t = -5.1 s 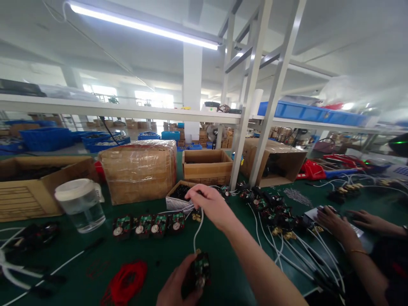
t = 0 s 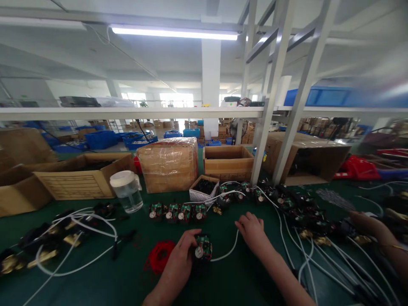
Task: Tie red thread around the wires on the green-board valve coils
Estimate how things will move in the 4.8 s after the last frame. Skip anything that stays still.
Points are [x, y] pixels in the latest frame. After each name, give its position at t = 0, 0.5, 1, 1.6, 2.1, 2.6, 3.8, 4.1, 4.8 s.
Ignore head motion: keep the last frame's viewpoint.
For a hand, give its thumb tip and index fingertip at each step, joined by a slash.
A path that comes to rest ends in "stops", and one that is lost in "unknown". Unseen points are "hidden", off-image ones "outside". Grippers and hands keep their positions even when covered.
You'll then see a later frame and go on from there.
green-board valve coil with white cable: [203, 247] [202, 260] [207, 262] [210, 253] [208, 247] stops
red thread loop: hidden hidden hidden hidden hidden [142, 274] [190, 250] [201, 259] [204, 255]
left hand: [189, 250]/[195, 250] [194, 278]/[198, 253] [204, 280]/[206, 245] [210, 267]/[211, 239] [164, 271]/[163, 257] [138, 277]/[143, 279] [185, 249]/[183, 252] [186, 252]/[192, 253] [205, 253]/[204, 259]
right hand: [238, 222]/[240, 226] [223, 270]/[220, 269] [218, 273]/[221, 279] [219, 257]/[224, 264] [226, 264]/[229, 270] [227, 266]/[230, 272] [206, 253]/[194, 259] [205, 258]/[204, 259] [211, 247]/[206, 253]

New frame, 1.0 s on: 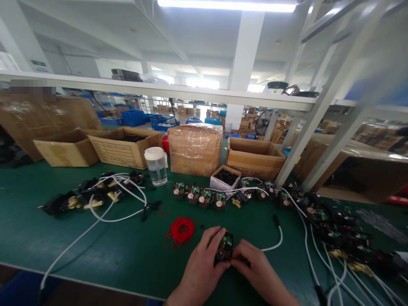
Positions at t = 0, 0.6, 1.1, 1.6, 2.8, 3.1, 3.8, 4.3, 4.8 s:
green-board valve coil with white cable: [224, 247] [228, 240] [227, 234] stops
red thread loop: hidden hidden hidden [165, 239] [217, 232] [225, 243] [226, 241] [229, 261] [229, 235]
left hand: [219, 262]/[225, 232] [227, 253]/[231, 227] [184, 243]/[184, 231] [161, 241]/[165, 243] [213, 230]/[211, 232] [211, 233]/[215, 235] [228, 240]/[224, 244] [224, 263]/[227, 267] [223, 234]/[224, 237]
right hand: [233, 261]/[236, 266] [236, 247]/[240, 254] [242, 255]/[243, 261] [243, 257]/[244, 263] [233, 240]/[217, 242] [230, 244]/[227, 245] [234, 235]/[228, 240] [238, 270]/[233, 266] [236, 238]/[232, 237]

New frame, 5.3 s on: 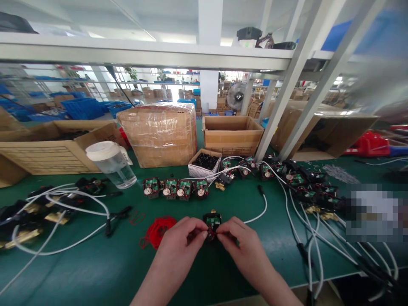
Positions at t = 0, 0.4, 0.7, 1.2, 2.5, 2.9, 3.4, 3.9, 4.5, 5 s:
red thread loop: [212, 233] [212, 225] [213, 220] [213, 218] stops
left hand: [205, 234]/[208, 237] [203, 224]/[205, 227] [206, 220]/[209, 224] [207, 218]/[208, 221] [205, 221]/[207, 216] [205, 223]/[206, 217] [206, 221]/[205, 216] [209, 218]/[206, 218] [207, 215]/[207, 218] [205, 224]/[205, 216]
right hand: [221, 236]/[216, 238] [222, 227]/[216, 227] [224, 224]/[218, 219] [223, 223]/[218, 218] [219, 217]/[218, 217] stops

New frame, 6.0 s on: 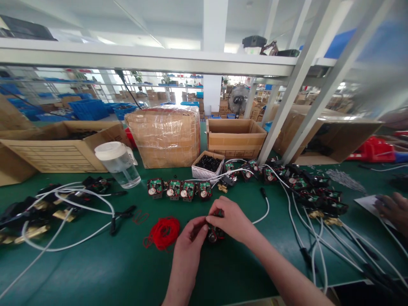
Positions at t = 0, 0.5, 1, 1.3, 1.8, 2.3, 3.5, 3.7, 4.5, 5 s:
red thread loop: [207, 222] [207, 223] [207, 218] [214, 217] [215, 218] [215, 218] [217, 218] [217, 218] hidden hidden
left hand: [208, 225]/[207, 219] [207, 234]/[207, 226] [203, 222]/[205, 219] [211, 219]/[213, 213] [211, 220]/[213, 216] [212, 219]/[213, 216] [213, 217]/[213, 220] [213, 217]/[213, 219] [207, 237]/[209, 217] [206, 228]/[208, 219]
right hand: [210, 219]/[212, 219] [209, 219]/[212, 219] [211, 213]/[214, 216] [220, 218]/[219, 217] [222, 219]/[220, 218] [221, 219]/[219, 218] [227, 225]/[219, 217] [229, 231]/[218, 217] [228, 240]/[218, 218] [229, 241]/[218, 217]

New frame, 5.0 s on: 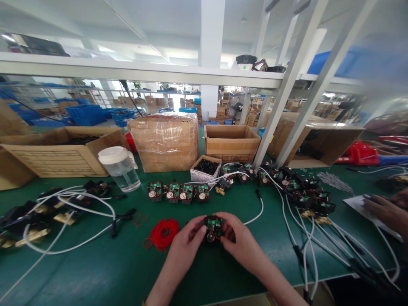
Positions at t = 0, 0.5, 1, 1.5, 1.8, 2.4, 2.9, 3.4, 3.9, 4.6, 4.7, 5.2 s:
small black plastic part: hidden hidden hidden hidden hidden hidden [207, 162] [225, 231] [229, 229] [227, 233] [224, 235] [219, 235]
left hand: [204, 228]/[206, 219] [206, 234]/[207, 218] [207, 239]/[207, 219] [211, 241]/[207, 219] [207, 247]/[202, 211] [208, 246]/[210, 217] [209, 246]/[211, 217] [211, 247]/[211, 221] stops
right hand: [226, 240]/[216, 217] [226, 240]/[216, 217] [225, 240]/[217, 216] [222, 244]/[216, 217] [231, 207]/[229, 194] [200, 170]/[202, 167] [206, 161]/[207, 162] [225, 235]/[223, 226] [233, 226]/[228, 229] [228, 234]/[233, 236] [225, 234]/[229, 236] [221, 238]/[219, 236]

